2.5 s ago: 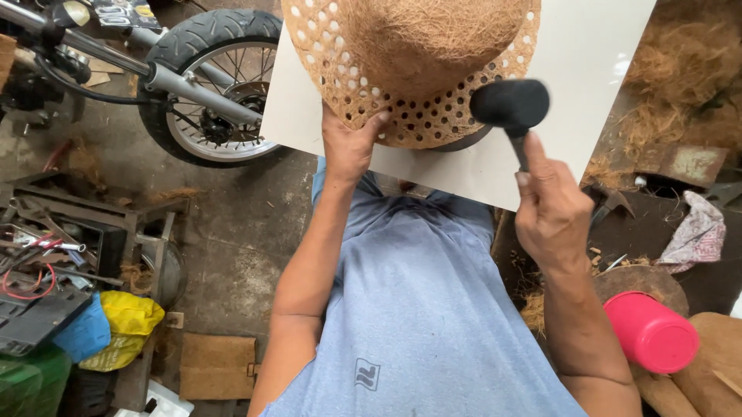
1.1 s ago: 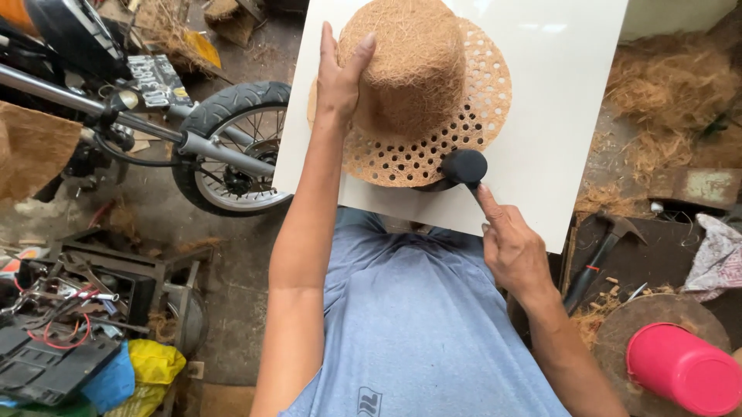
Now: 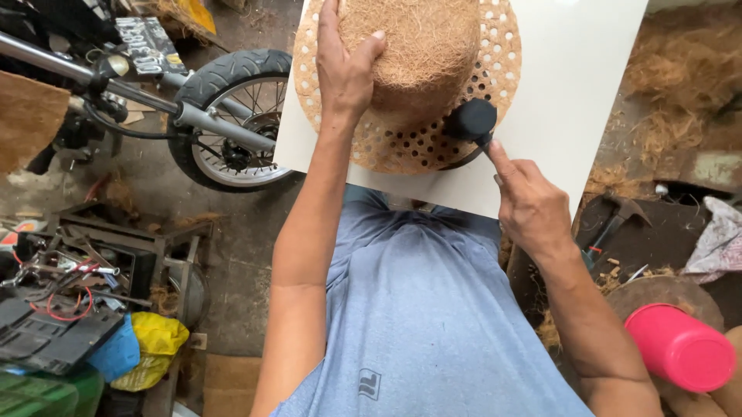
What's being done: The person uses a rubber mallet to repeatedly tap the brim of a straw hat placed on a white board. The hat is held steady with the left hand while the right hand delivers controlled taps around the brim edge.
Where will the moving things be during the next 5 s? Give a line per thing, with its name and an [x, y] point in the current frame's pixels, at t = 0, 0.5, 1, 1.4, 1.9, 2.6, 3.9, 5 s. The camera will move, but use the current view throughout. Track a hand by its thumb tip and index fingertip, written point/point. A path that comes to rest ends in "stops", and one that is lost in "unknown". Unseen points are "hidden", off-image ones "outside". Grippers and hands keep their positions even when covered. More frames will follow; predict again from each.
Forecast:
black rubber mallet: [479, 134] [505, 144] [498, 150] [519, 121] [493, 121] [508, 145] [504, 128] [497, 126]
left hand: [380, 37]/outside [382, 34]/outside [452, 114]/outside [433, 111]/[416, 7] [429, 111]/[411, 12] [435, 95]/[404, 12] [441, 92]/outside [441, 100]/outside
right hand: [503, 174]/[494, 143] [521, 190]/[520, 156] [514, 197]/[511, 158] [535, 170]/[542, 136] [515, 165]/[504, 130] [525, 190]/[520, 155] [523, 173]/[517, 136] [510, 168]/[516, 138]

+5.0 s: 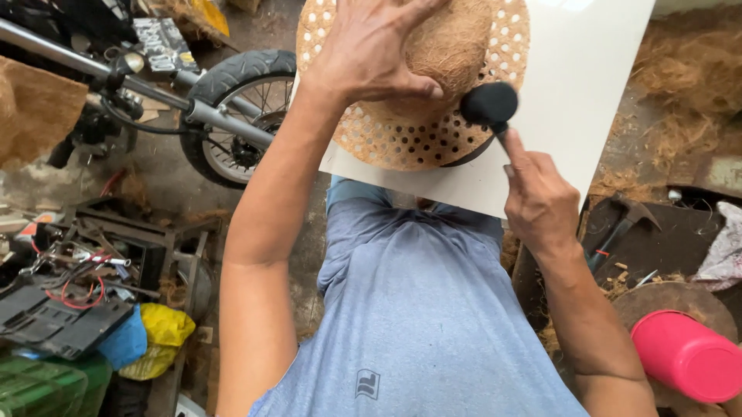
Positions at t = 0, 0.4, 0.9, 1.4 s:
black rubber mallet: [496, 120] [508, 136] [510, 120] [490, 126]
right hand: [510, 163]/[514, 131] [530, 181]/[521, 142] [523, 168]/[527, 135] [516, 168]/[507, 134]

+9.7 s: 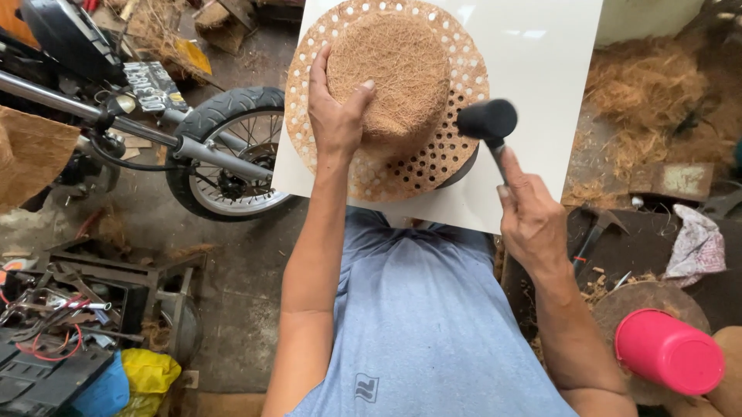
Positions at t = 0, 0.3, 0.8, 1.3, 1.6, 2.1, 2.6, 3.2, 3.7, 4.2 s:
black rubber mallet: [493, 137] [477, 131] [487, 135] [500, 137] [452, 147] [485, 148] [488, 133] [490, 134] [484, 152] [489, 137]
left hand: [371, 84]/[324, 45] [372, 82]/[326, 44] [372, 80]/[329, 42] [360, 81]/[320, 35] [358, 84]/[321, 35] [359, 85]/[322, 39] [358, 86]/[320, 40] [359, 84]/[323, 39] [353, 113]/[304, 94] [358, 103]/[305, 65]
right hand: [504, 187]/[507, 152] [495, 180]/[490, 143] [506, 182]/[505, 146] [517, 186]/[518, 155] [483, 186]/[471, 156] [504, 195]/[500, 161] [502, 179]/[505, 148] [504, 179]/[505, 146] [499, 192]/[493, 160] [506, 183]/[508, 151]

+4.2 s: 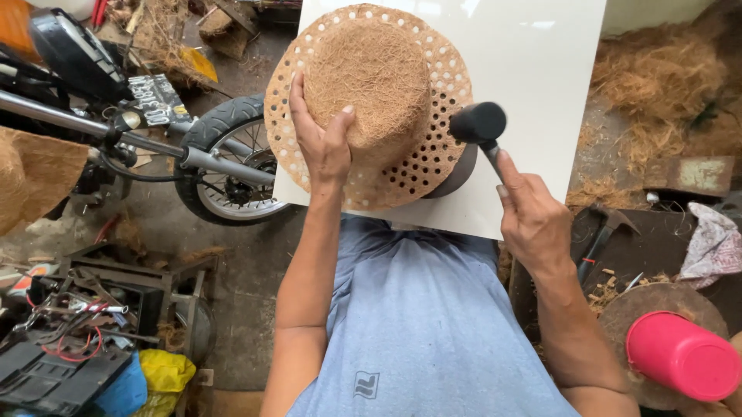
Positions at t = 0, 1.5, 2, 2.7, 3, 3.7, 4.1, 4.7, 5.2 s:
black rubber mallet: [486, 140] [459, 140] [488, 142] [466, 150] [460, 151] [479, 169] [488, 165] [459, 150] [460, 157]
left hand: [350, 111]/[297, 74] [349, 111]/[303, 68] [350, 112]/[304, 66] [342, 97]/[299, 61] [341, 98]/[299, 62] [343, 91]/[299, 56] [346, 93]/[306, 49] [347, 84]/[314, 35] [347, 84]/[315, 36]
right hand: [504, 187]/[505, 155] [484, 179]/[481, 146] [499, 188]/[496, 158] [482, 190]/[477, 162] [480, 193]/[473, 163] [480, 220]/[478, 196] [491, 225]/[500, 191] [486, 214]/[483, 181] [488, 215]/[484, 183]

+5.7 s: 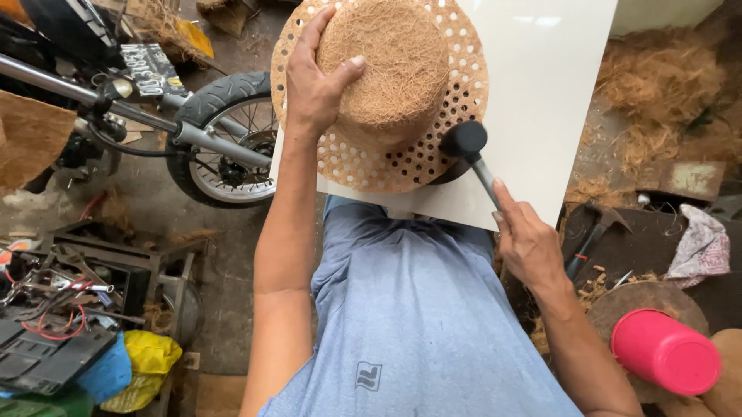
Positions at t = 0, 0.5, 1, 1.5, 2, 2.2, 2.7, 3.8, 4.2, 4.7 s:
black rubber mallet: [474, 159] [481, 170] [490, 140] [478, 141] [478, 145] [484, 137] [477, 132] [507, 119] [463, 137] [490, 147]
left hand: [360, 59]/[328, 5] [350, 55]/[302, 28] [364, 72]/[310, 21] [363, 72]/[311, 21] [361, 73]/[311, 23] [362, 70]/[311, 18] [359, 68]/[311, 12] [360, 63]/[314, 8] [356, 66]/[312, 13] [357, 68]/[312, 15]
right hand: [500, 213]/[501, 181] [499, 226]/[502, 192] [499, 204]/[509, 175] [491, 201]/[496, 169] [495, 207]/[498, 172] [500, 205]/[503, 167] [493, 194]/[497, 158] [516, 189]/[523, 154] [487, 193]/[482, 160] [503, 203]/[509, 173]

